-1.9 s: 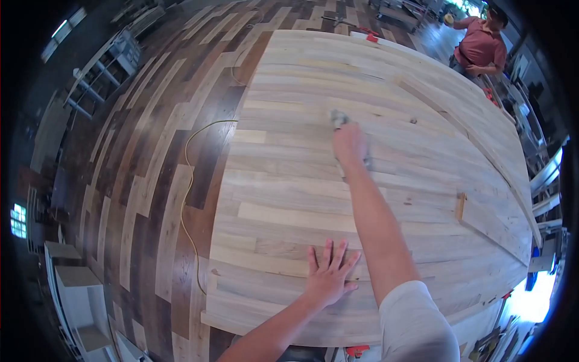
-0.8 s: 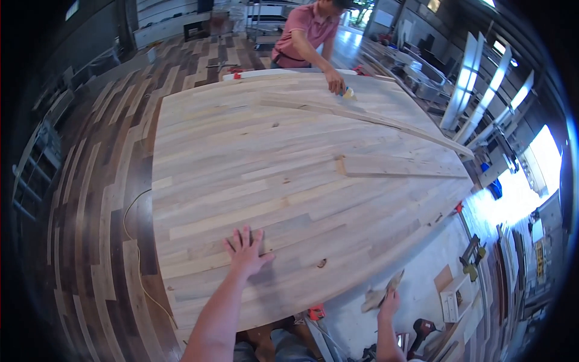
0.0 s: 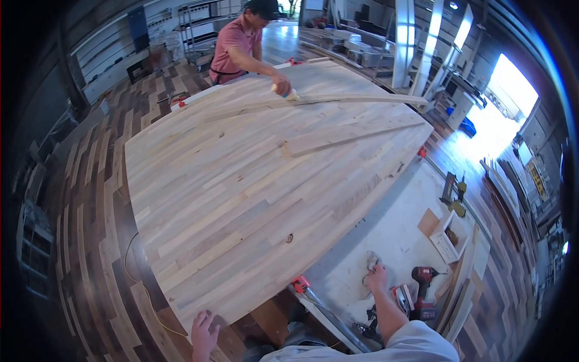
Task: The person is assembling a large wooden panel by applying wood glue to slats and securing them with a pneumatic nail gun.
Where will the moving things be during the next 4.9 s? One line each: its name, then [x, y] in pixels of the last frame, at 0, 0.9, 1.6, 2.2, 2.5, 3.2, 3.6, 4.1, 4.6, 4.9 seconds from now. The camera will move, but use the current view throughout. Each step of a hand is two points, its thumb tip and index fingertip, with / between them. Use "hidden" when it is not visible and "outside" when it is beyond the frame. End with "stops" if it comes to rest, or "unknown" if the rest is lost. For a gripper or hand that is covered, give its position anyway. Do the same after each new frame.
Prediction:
crumpled grey rag: [371, 270] [375, 283] stops
left hand: [222, 329]/[215, 318] [206, 359]/[204, 354] outside outside [125, 323]/[127, 322] [127, 267]/[130, 270] [122, 215]/[124, 214] [147, 168]/[148, 160] [169, 158]/[175, 147] [170, 162]/[178, 149]
right hand: [371, 271]/[373, 269] [319, 304]/[329, 288] [210, 327]/[210, 313] [205, 288]/[210, 276] [192, 270]/[196, 260] [189, 263]/[199, 261] [176, 258]/[187, 258] [174, 256]/[186, 258] [160, 231]/[171, 238] [155, 235]/[166, 243]

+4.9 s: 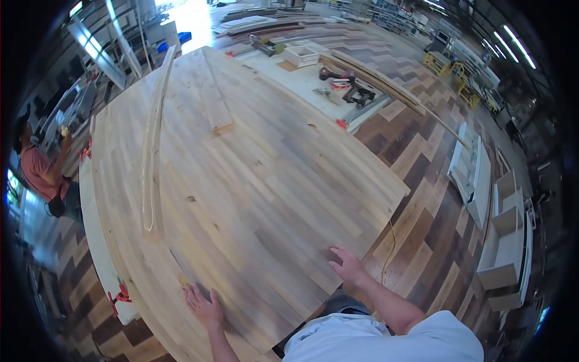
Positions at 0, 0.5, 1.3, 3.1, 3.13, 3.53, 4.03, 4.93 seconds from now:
short wooden strips: hidden hidden [345, 63] [327, 59] [328, 57] [346, 60] [406, 119] [434, 285]
left hand: [213, 295]/[192, 286] [332, 229]/[316, 215] [342, 174]/[335, 174] [325, 66]/[321, 68] [325, 64]/[321, 66] [349, 71]/[345, 75] [419, 137]/[412, 143] [437, 280]/[428, 275]
right hand: [331, 264]/[333, 249] [421, 238]/[421, 231] [429, 167]/[427, 163] [388, 95]/[388, 86] [387, 95]/[387, 86] [384, 89]/[384, 83] [401, 124]/[395, 130] [436, 268]/[427, 280]

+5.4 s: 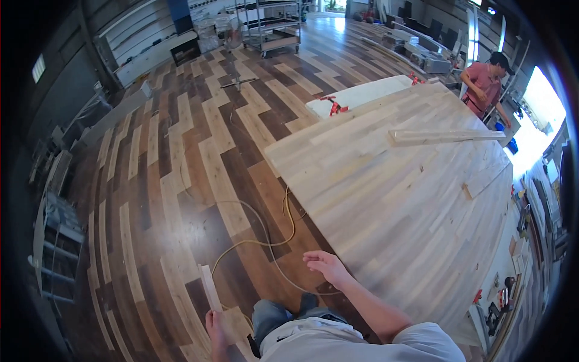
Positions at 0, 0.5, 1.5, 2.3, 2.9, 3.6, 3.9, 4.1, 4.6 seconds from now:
short wooden strips: [214, 299] [260, 147] [299, 141] [301, 141] [304, 129] stops
long knotted wooden plank: [450, 137] [450, 137] [450, 137] [448, 151] [442, 148] [418, 146] [404, 140] [401, 137] [410, 130]
left hand: [214, 313]/[217, 310] [255, 160]/[252, 157] [292, 146]/[292, 154] [287, 150]/[292, 150] [289, 129]/[290, 121] [363, 150]/[367, 157] [348, 150]/[350, 154] [341, 141]/[349, 149] [341, 116]/[349, 125]
right hand: [309, 264]/[304, 256] [298, 206]/[300, 202] [314, 173]/[319, 176] [386, 136]/[406, 149] [376, 149]/[400, 160] [352, 155]/[377, 172] [334, 154]/[362, 171] [326, 146]/[358, 162] [363, 141]/[366, 143]

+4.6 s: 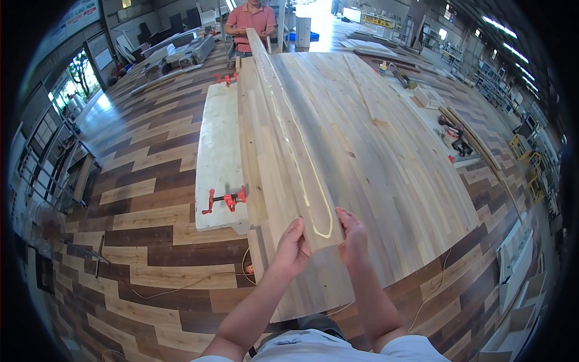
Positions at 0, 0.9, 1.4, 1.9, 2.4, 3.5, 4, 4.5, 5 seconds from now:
long knotted wooden plank: [288, 131] [243, 219] [269, 208] [276, 159] [179, 143] [92, 285] [81, 250] [71, 218] [71, 182]
left hand: [296, 220]/[310, 217] [217, 199]/[256, 183] [280, 216]/[333, 204] [217, 156]/[252, 140] [188, 123]/[217, 115] [73, 304]/[82, 303] [80, 304]/[88, 297] [92, 282]/[74, 284] [70, 260]/[57, 252]
right hand: [343, 215]/[336, 209] [397, 318]/[373, 310] [365, 311]/[388, 270] [458, 327]/[469, 273] outside [352, 163]/[328, 134] [99, 212]/[124, 195] [89, 156]/[106, 149] [88, 126]/[107, 121]

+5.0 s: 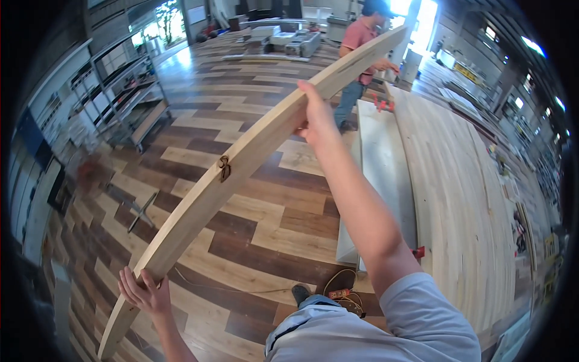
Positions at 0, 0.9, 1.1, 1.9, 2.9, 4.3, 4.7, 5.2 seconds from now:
long knotted wooden plank: [235, 165] [289, 128] [292, 120] [219, 152] [317, 215] [375, 316] [456, 305] [461, 285]
left hand: [154, 269]/[139, 267] [200, 194]/[211, 178] [203, 175]/[211, 160] [245, 141]/[261, 113] [349, 175]/[348, 156] outside outside/[419, 357] [438, 345]/[439, 335]
right hand: [301, 84]/[314, 94] [339, 86]/[331, 97] [345, 88]/[334, 97] [298, 181]/[298, 179] [247, 322]/[221, 308] [384, 299]/[354, 305] [422, 339]/[433, 314] [435, 323]/[449, 305]

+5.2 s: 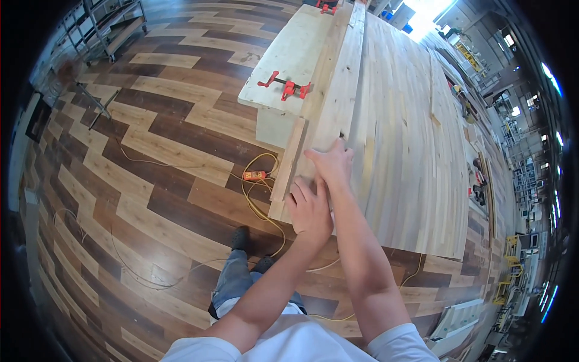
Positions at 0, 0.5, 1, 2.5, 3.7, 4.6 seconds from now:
long knotted wooden plank: [339, 100] [331, 117] [324, 122] [323, 123] [328, 116] [329, 118]
left hand: [322, 203]/[315, 174] [287, 208]/[276, 183] [284, 225]/[271, 200] [283, 202]/[274, 188] [284, 212]/[278, 179] [274, 223]/[284, 196]
right hand: [308, 154]/[338, 145] [307, 170]/[335, 156] [301, 172]/[330, 156] [316, 221]/[323, 217] [300, 226]/[313, 214] [298, 230]/[305, 214]

